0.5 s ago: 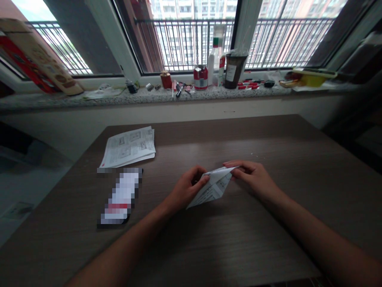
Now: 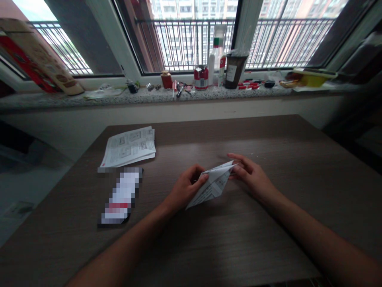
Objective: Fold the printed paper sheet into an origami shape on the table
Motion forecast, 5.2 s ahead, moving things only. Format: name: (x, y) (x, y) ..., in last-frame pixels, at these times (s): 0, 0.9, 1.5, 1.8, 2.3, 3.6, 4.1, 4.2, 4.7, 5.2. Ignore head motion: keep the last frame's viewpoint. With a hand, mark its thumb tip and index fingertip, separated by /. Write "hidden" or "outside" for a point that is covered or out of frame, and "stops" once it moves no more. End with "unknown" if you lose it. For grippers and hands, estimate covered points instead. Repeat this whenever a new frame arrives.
folded printed origami paper: (213, 183) (215, 186) (213, 194) (211, 198) (210, 202) (219, 181) (217, 183) (217, 183) (217, 183) (220, 181)
left hand: (209, 176)/(207, 178) (211, 179)/(209, 182) (212, 181)/(210, 186) (214, 183)/(211, 187) (214, 182)/(212, 187) (212, 191)/(222, 183) (213, 191)/(219, 182) stops
right hand: (232, 168)/(227, 158) (229, 169)/(228, 170) (223, 175)/(221, 177) (220, 178)/(220, 182) (225, 172)/(218, 183) (228, 170)/(223, 164) (219, 188)/(211, 170) (219, 189)/(211, 170) (220, 188)/(213, 169) (228, 183)/(224, 162)

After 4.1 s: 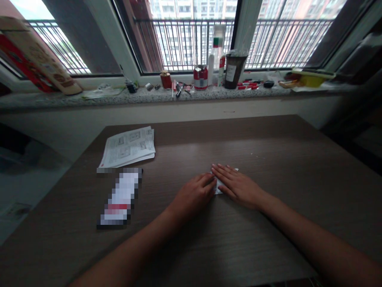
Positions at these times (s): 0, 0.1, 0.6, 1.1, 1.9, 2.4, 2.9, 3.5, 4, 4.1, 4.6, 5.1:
folded printed origami paper: (217, 183) (217, 184) (217, 183) (219, 182) (217, 181) (220, 180) (216, 177) stops
left hand: (213, 191)/(219, 182) (212, 191)/(219, 182) (213, 191)/(219, 183) (213, 191)/(219, 183) (216, 192)/(218, 179) (216, 193)/(219, 180) (212, 189)/(218, 179) (215, 195)/(221, 181) (215, 196)/(221, 181) (214, 196)/(221, 181) (216, 200)/(222, 181) (217, 196)/(221, 180)
right hand: (219, 188)/(211, 170) (219, 189)/(211, 170) (220, 188)/(213, 170) (228, 183)/(224, 163) (227, 188)/(217, 176) (229, 184)/(220, 174) (227, 187)/(218, 175) (227, 187)/(218, 170) (225, 195)/(218, 172) (227, 191)/(221, 169) (233, 178)/(230, 158) (224, 182)/(214, 166)

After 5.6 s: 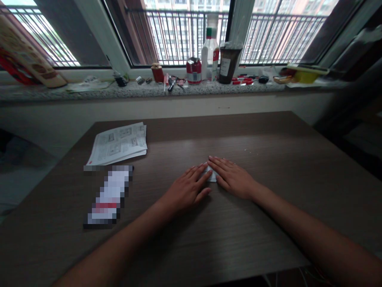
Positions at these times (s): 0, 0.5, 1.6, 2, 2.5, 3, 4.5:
left hand: (211, 191)/(213, 173) (212, 191)/(213, 172) (204, 192)/(208, 172) (202, 188)/(208, 174) (204, 190)/(209, 181) (205, 187)/(207, 183) (203, 181)/(206, 179)
right hand: (216, 178)/(207, 163) (216, 178)/(206, 162) (220, 172)/(218, 154) (220, 177)/(212, 162) (217, 185)/(211, 181) (216, 185)/(211, 183) (213, 178)/(213, 179)

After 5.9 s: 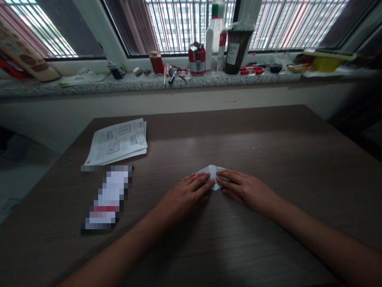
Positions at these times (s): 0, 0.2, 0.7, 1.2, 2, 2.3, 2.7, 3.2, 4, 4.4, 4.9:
left hand: (206, 197)/(215, 182) (206, 198)/(213, 183) (206, 199)/(214, 182) (205, 200)/(215, 188) (209, 183)/(209, 182) (207, 182)/(209, 181) (209, 185)/(210, 181) (209, 182)/(208, 183) (210, 179)/(207, 183) (209, 180)/(206, 183) (209, 181)/(212, 179)
right hand: (225, 191)/(215, 182) (225, 191)/(215, 182) (226, 190)/(216, 182) (223, 189)/(218, 187) (222, 183)/(219, 182) (220, 180)/(218, 180) (220, 181)/(218, 180) (222, 179)/(223, 182) (220, 177)/(224, 182) stops

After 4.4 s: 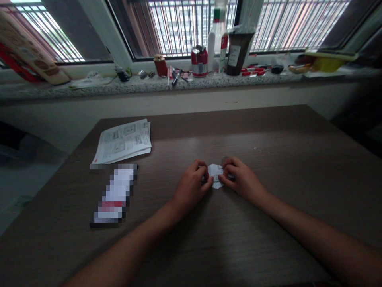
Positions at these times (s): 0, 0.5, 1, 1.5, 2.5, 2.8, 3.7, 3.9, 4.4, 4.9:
left hand: (211, 178)/(208, 181) (211, 179)/(214, 177) (210, 189)/(219, 180) (213, 193)/(219, 180) (212, 196)/(217, 184) (212, 196)/(218, 183) (214, 198)/(218, 181) (214, 198)/(219, 182) (214, 200)/(221, 184) (213, 207)/(223, 193)
right hand: (221, 176)/(226, 179) (221, 175)/(224, 178) (222, 178)/(221, 177) (226, 188)/(214, 177) (225, 182)/(214, 168) (228, 193)/(215, 184) (233, 207)/(217, 193) (233, 208)/(217, 195) (233, 201)/(219, 187) (226, 189)/(214, 174)

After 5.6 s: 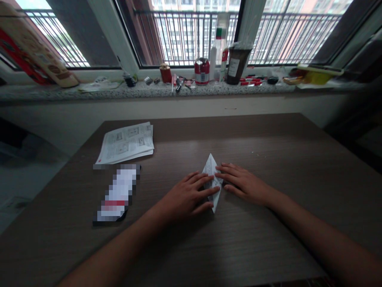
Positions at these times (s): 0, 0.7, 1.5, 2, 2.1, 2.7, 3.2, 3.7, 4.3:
left hand: (212, 205)/(220, 190) (213, 202)/(217, 182) (213, 202)/(217, 183) (214, 199)/(215, 181) (213, 197)/(216, 181) (209, 196)/(214, 181) (208, 196)/(216, 184) (210, 192)/(214, 186) (210, 191)/(211, 188)
right hand: (226, 189)/(215, 176) (226, 189)/(215, 180) (223, 190)/(215, 177) (225, 187)/(215, 177) (225, 190)/(215, 181) (224, 193)/(216, 183) (224, 192)/(216, 183) (221, 191)/(216, 187) (220, 189)/(217, 187)

